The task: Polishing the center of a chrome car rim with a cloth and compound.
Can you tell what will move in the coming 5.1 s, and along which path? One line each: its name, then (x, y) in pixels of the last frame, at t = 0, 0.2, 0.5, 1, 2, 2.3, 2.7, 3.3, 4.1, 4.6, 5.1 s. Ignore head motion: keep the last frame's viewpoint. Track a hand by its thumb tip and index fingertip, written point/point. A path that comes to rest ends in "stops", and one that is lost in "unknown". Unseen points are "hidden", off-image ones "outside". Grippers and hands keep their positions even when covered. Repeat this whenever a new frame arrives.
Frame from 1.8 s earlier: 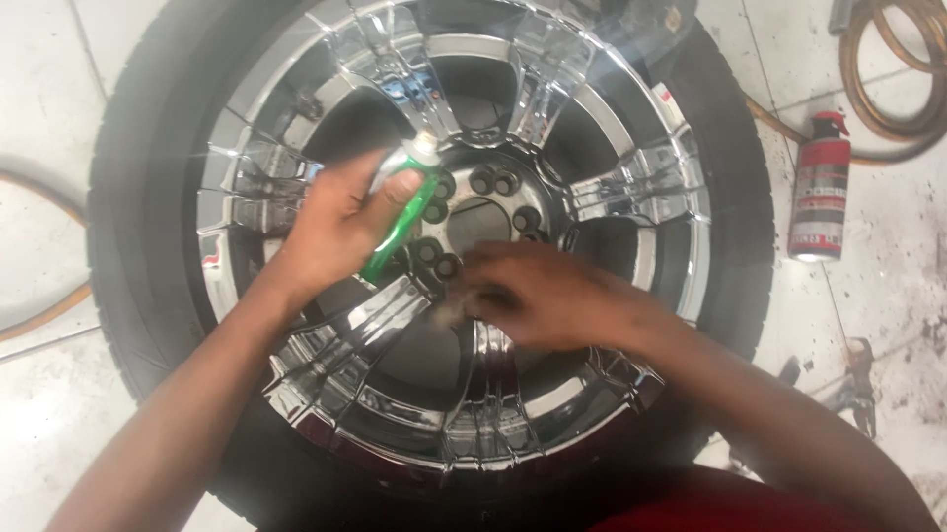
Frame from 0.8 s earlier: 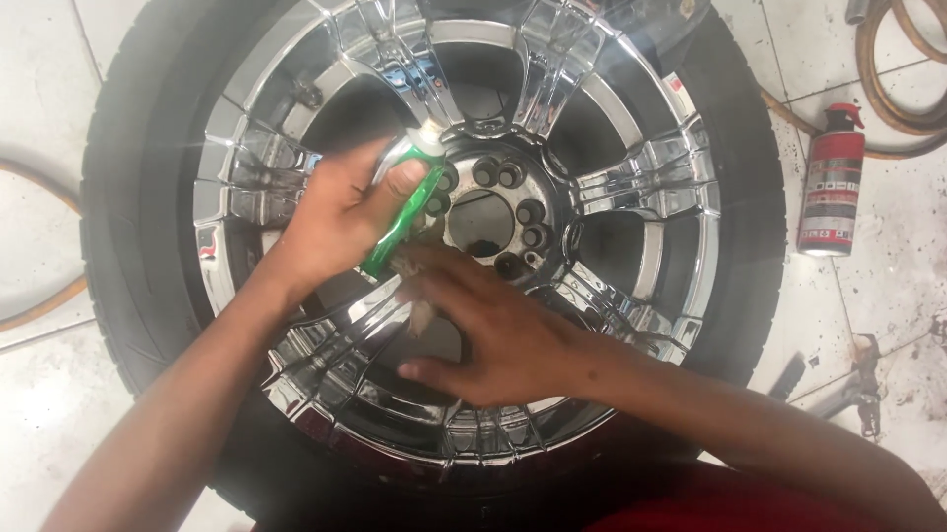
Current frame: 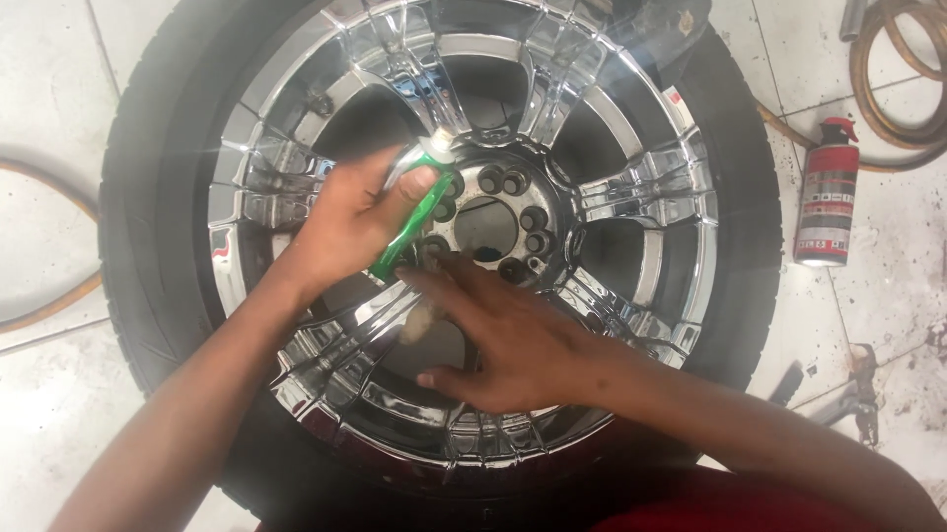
green polishing compound tube: (411, 204) (408, 203) (407, 203) (411, 205) (414, 207) (413, 210) (398, 204) (387, 192) (400, 200) stops
small beige polishing cloth: (420, 313) (436, 321) (432, 320) (478, 317) (458, 324) (449, 325) (448, 316) (431, 304) (458, 322) (457, 318) (467, 309)
left hand: (430, 175)/(444, 157) (428, 175)/(441, 155) (429, 175)/(442, 155) (430, 177)/(442, 164) (433, 178)/(451, 161) (434, 180)/(447, 159) (416, 173)/(429, 164) (400, 151)/(416, 161) (414, 164)/(428, 168) (412, 170)/(429, 162) (417, 171)/(435, 156)
right hand: (427, 383)/(407, 268) (454, 373)/(437, 282) (450, 374)/(428, 274) (471, 342)/(477, 311) (456, 342)/(448, 297) (454, 344)/(442, 289) (432, 349)/(445, 306) (405, 363)/(413, 250) (442, 373)/(437, 282) (465, 391)/(447, 303) (475, 371)/(468, 315)

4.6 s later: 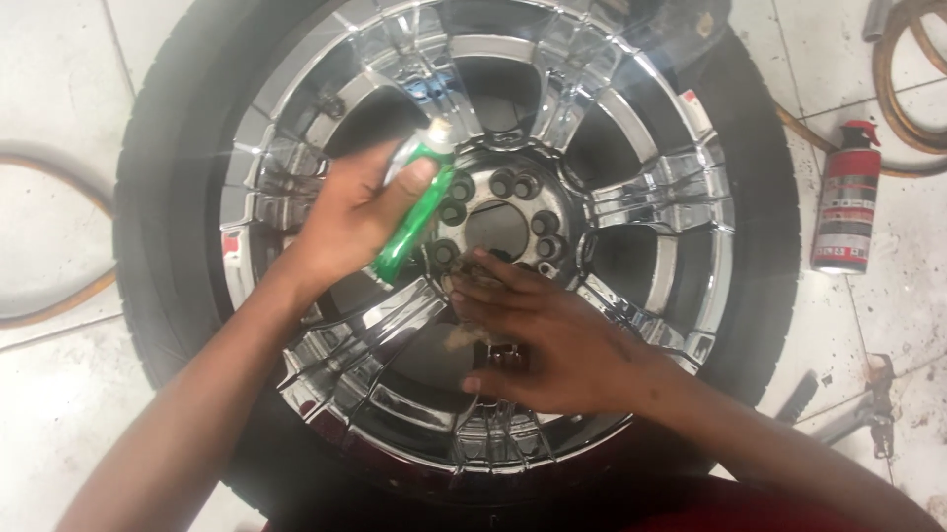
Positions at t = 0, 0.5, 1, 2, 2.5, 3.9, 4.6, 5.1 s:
green polishing compound tube: (411, 202) (412, 202) (419, 201) (420, 201) (432, 224) (449, 230) (444, 224) (444, 219)
small beige polishing cloth: (466, 318) (476, 309) (480, 309) (494, 300) (575, 277) (537, 285) (598, 276) (639, 289)
left hand: (426, 167)/(443, 159) (431, 168)/(450, 154) (438, 170)/(457, 162) (441, 173)/(461, 166) (459, 215)/(471, 208) (462, 231)/(474, 214) (466, 224)/(472, 214) (466, 219)/(467, 216)
right hand: (472, 392)/(457, 302) (482, 373)/(477, 315) (480, 366)/(468, 303) (496, 339)/(485, 305) (553, 257)/(557, 191) (497, 297)/(502, 190) (580, 262)/(579, 186) (612, 329)/(589, 238)

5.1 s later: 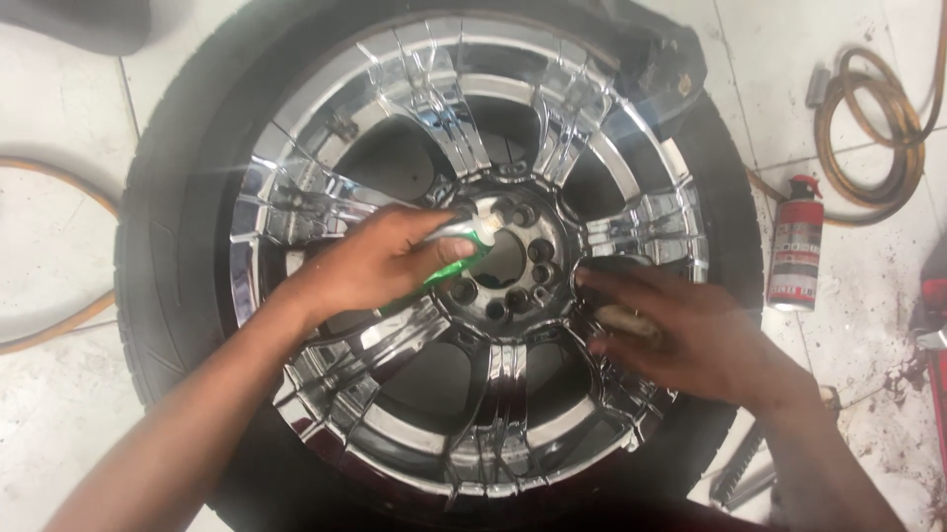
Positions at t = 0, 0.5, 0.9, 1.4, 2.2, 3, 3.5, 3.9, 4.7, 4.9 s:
small beige polishing cloth: (621, 316) (608, 359) (595, 352) hidden hidden hidden hidden hidden hidden hidden
left hand: (470, 251)/(467, 248) (473, 253)/(474, 231) (475, 252)/(476, 248) (472, 249)/(478, 242) (476, 251)/(478, 223) (472, 251)/(477, 244) (471, 252)/(471, 248) stops
right hand: (598, 353)/(578, 270) (586, 384)/(563, 291) (567, 377)/(558, 285) (522, 407)/(524, 326) (508, 404)/(517, 325) (543, 371)/(554, 301) (542, 384)/(551, 298) (522, 388)/(528, 313) (541, 368)/(537, 304) (551, 355)/(557, 287)

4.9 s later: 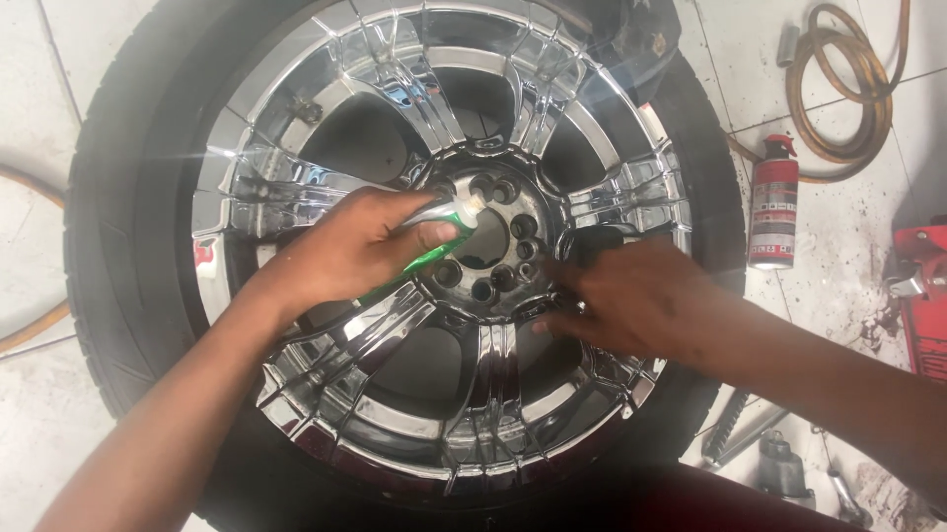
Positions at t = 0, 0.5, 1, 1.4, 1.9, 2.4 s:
green polishing compound tube: (429, 241) (429, 244) (425, 241) (424, 239) (467, 243) (459, 235)
small beige polishing cloth: hidden hidden hidden hidden (569, 282) (501, 289)
left hand: (453, 234)/(449, 231) (451, 236)/(450, 230) (450, 234)/(453, 224) (449, 219)/(460, 216) (484, 192)/(490, 230) (465, 191)/(485, 211)
right hand: (541, 330)/(542, 260) (543, 341)/(541, 263) (537, 338)/(547, 258) (498, 368)/(499, 299) (563, 287)/(559, 240) (515, 326)/(506, 310)

